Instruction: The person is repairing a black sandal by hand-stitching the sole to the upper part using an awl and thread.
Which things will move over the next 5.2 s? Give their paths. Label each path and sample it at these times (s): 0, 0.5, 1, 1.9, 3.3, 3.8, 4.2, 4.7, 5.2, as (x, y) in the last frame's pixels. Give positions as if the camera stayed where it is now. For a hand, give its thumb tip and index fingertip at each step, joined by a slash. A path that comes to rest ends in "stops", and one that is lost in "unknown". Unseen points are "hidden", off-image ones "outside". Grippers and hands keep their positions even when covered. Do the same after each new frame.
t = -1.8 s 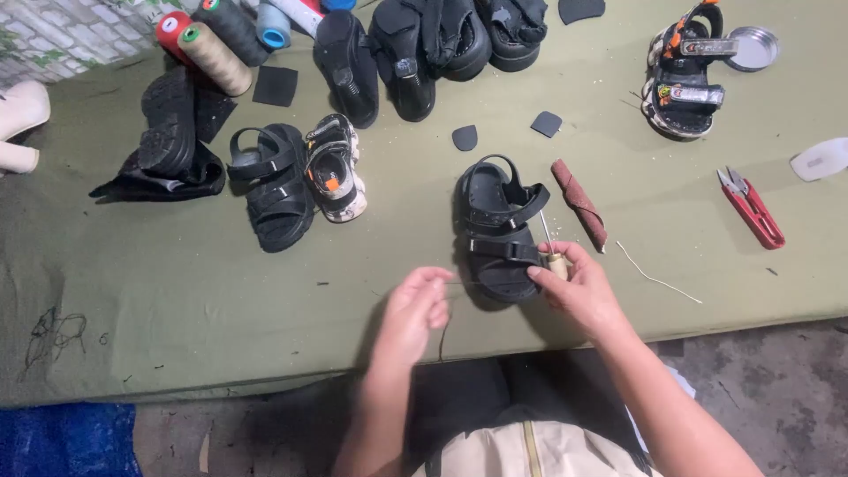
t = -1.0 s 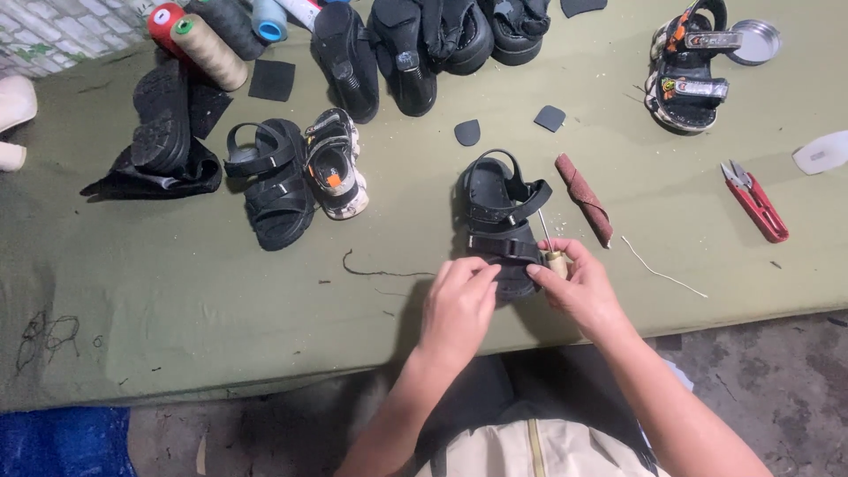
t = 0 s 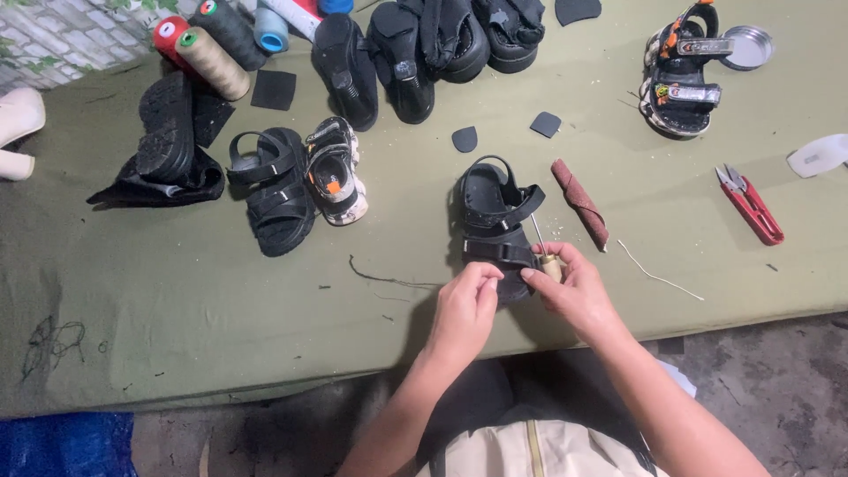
wooden-handled awl: (549, 264) (549, 264) (578, 307) (572, 341) (560, 348) (548, 351) (543, 351) (549, 351) (560, 348)
left hand: (489, 281)/(500, 277) (507, 306)/(502, 277) (504, 305)/(499, 278) (500, 300)/(494, 282) (502, 302)/(498, 286) (493, 300)/(492, 283) (490, 303)/(490, 291) (483, 291)/(494, 284) (495, 286)/(504, 276)
right hand: (525, 273)/(535, 251) (527, 271)/(531, 249) (566, 289)/(545, 293) (553, 315)/(535, 282) (535, 323)/(525, 287) (519, 312)/(512, 305) (514, 313)/(507, 306) (520, 315)/(510, 309) (537, 326)/(519, 321)

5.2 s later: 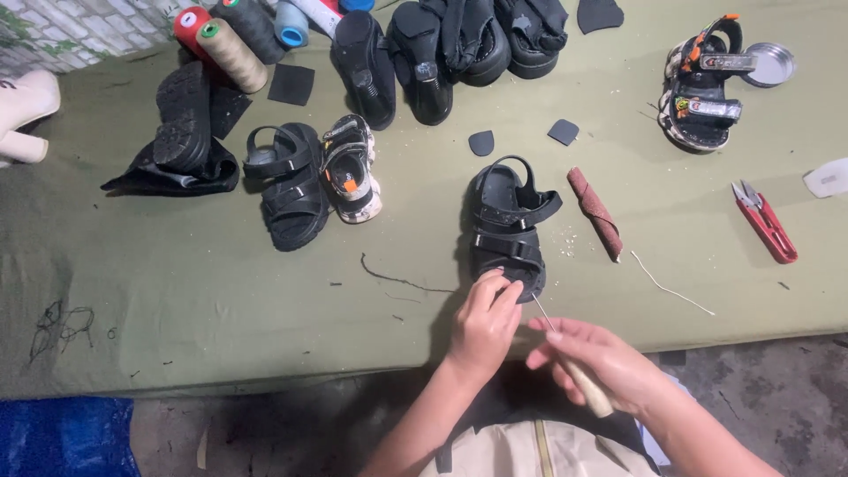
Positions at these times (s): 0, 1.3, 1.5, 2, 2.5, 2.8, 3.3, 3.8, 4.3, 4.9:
wooden-handled awl: (570, 358) (559, 327) (561, 326) (561, 322) (552, 315) stops
left hand: (508, 293)/(518, 284) (503, 285)/(513, 284) (510, 284)/(519, 281) (510, 281)/(519, 278) (511, 281)/(518, 276) (512, 279)/(519, 274) (472, 278)/(477, 265) (483, 274)/(494, 268) (492, 273)/(495, 274) (506, 281)/(512, 282)
right hand: (548, 335)/(529, 328) (557, 327)/(543, 313) (556, 330)/(547, 310) (556, 318)/(536, 308) (548, 326)/(542, 301) (544, 322)/(542, 291) (543, 323)/(539, 292) stops

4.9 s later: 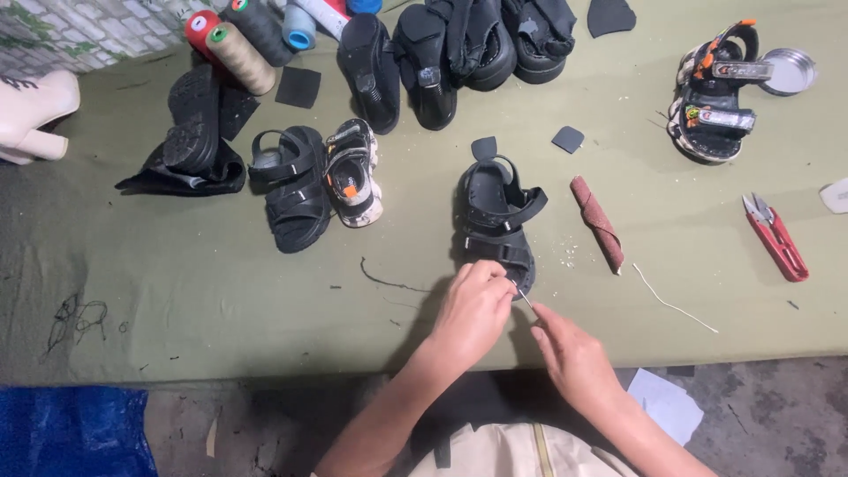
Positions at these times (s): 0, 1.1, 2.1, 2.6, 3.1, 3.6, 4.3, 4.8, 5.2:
black strap sandal: (497, 231) (492, 230) (493, 231) (491, 231) (489, 225) (489, 228) (489, 228) (486, 222) (473, 214)
wooden-handled awl: (545, 323) (530, 323) (528, 324) (528, 322) (527, 320) (527, 322) (527, 324) (527, 313) (529, 301)
black stitching thread: (399, 285) (398, 288) (398, 288) (398, 288) (398, 288) (395, 285) (399, 286) (395, 281) (390, 268)
left hand: (504, 291)/(510, 292) (482, 288)/(496, 288) (485, 291)/(498, 291) (490, 290)/(498, 288) (480, 293)/(474, 294) (483, 282)/(481, 267) (506, 295)/(514, 293) (508, 264)/(513, 266) (506, 247)/(512, 245)
right hand: (537, 337)/(537, 307) (524, 336)/(521, 304) (526, 325)/(511, 304) (523, 329)/(518, 302) (523, 329)/(518, 301) (523, 330)/(518, 303) (522, 330)/(519, 302) (523, 326)/(520, 297) (522, 308)/(518, 284)

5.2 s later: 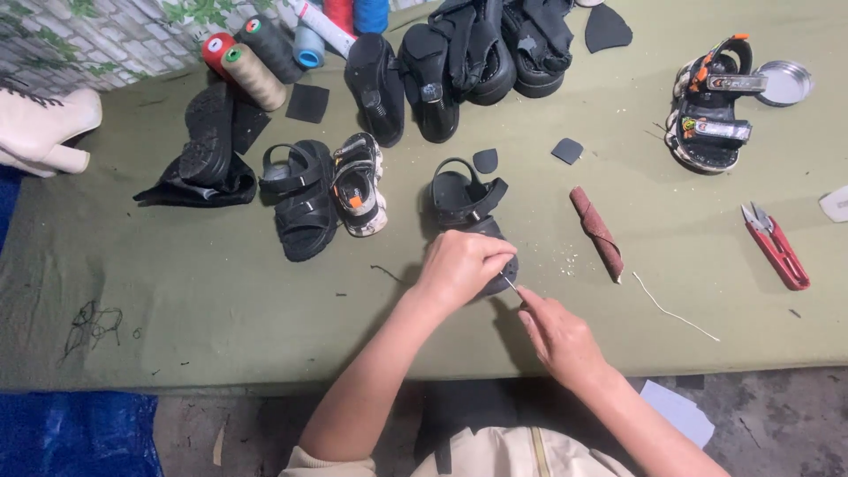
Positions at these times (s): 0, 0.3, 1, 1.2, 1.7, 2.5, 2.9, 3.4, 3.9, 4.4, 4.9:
left hand: (506, 255)/(513, 253) (497, 258)/(505, 251) (477, 282)/(481, 276) (475, 281)/(476, 269) (483, 267)/(486, 260) (491, 262)/(497, 261) (492, 261)/(499, 259) (488, 264)/(495, 255) (488, 265)/(492, 260) (481, 276)/(487, 266) (496, 273)/(500, 270)

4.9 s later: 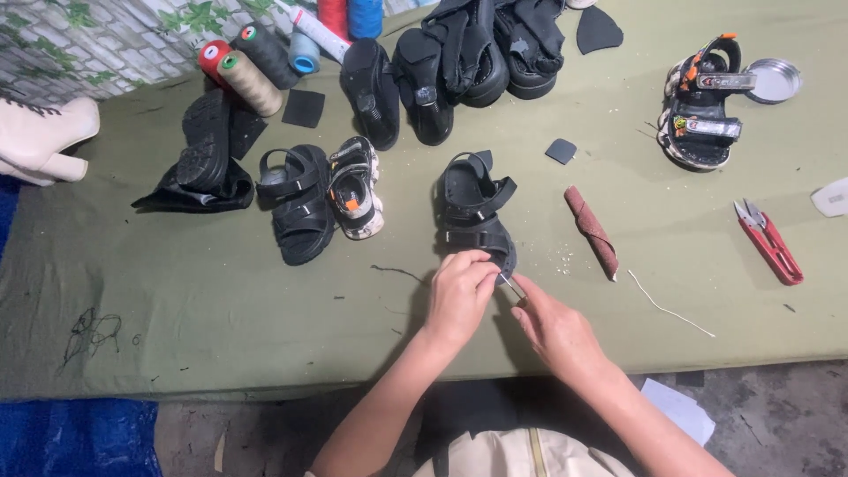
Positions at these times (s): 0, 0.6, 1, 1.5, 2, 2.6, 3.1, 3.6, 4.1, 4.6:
left hand: (491, 273)/(496, 271) (493, 278)/(492, 277) (483, 271)/(485, 270) (484, 273)/(483, 272) (483, 287)/(483, 284) (479, 273)/(480, 272) (476, 262)/(478, 263) (490, 258)/(489, 258) stops
right hand: (515, 311)/(516, 279) (504, 323)/(499, 277) (508, 312)/(496, 274) (508, 309)/(494, 275) (510, 313)/(494, 271) (509, 311)/(490, 281) (507, 312)/(489, 284) stops

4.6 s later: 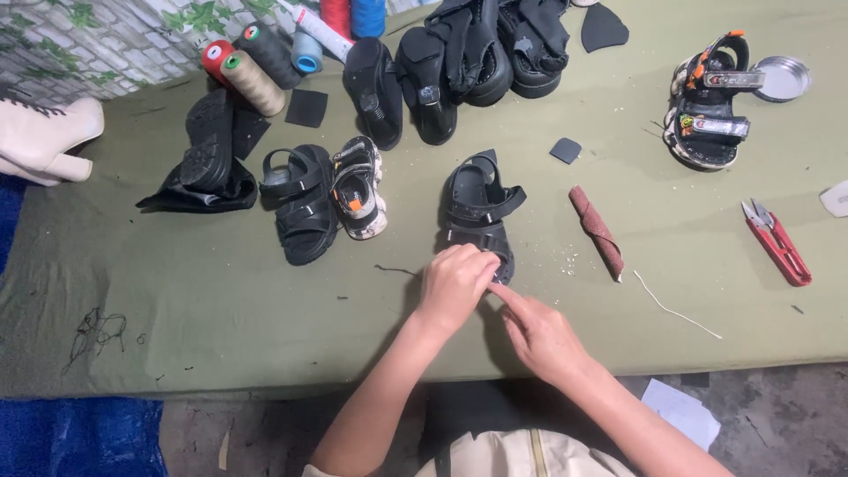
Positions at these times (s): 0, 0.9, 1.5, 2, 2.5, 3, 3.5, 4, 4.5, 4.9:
black strap sandal: (478, 221) (479, 223) (480, 224) (477, 236) (489, 227) (484, 231) (481, 237) stops
wooden-handled awl: (517, 310) (517, 312) (518, 312) (519, 321) (535, 311) (528, 317) (527, 322) (527, 340) (524, 348) (526, 352)
black stitching thread: (401, 270) (403, 273) (408, 275) (408, 281) (406, 322) (382, 322) stops
left hand: (495, 262)/(495, 261) (476, 281)/(482, 281) (478, 310)/(484, 306) (469, 318)/(475, 317) (406, 326)/(411, 321) (382, 313)/(381, 293) (493, 301)/(490, 285) stops
right hand: (509, 317)/(491, 288) (510, 319)/(491, 286) (509, 316)/(505, 278) (514, 311)/(505, 303) (525, 310)/(517, 305) (519, 319)/(516, 312) (516, 320)/(511, 308) (517, 318)/(506, 307) (516, 324)/(500, 307) (517, 330)/(501, 305)

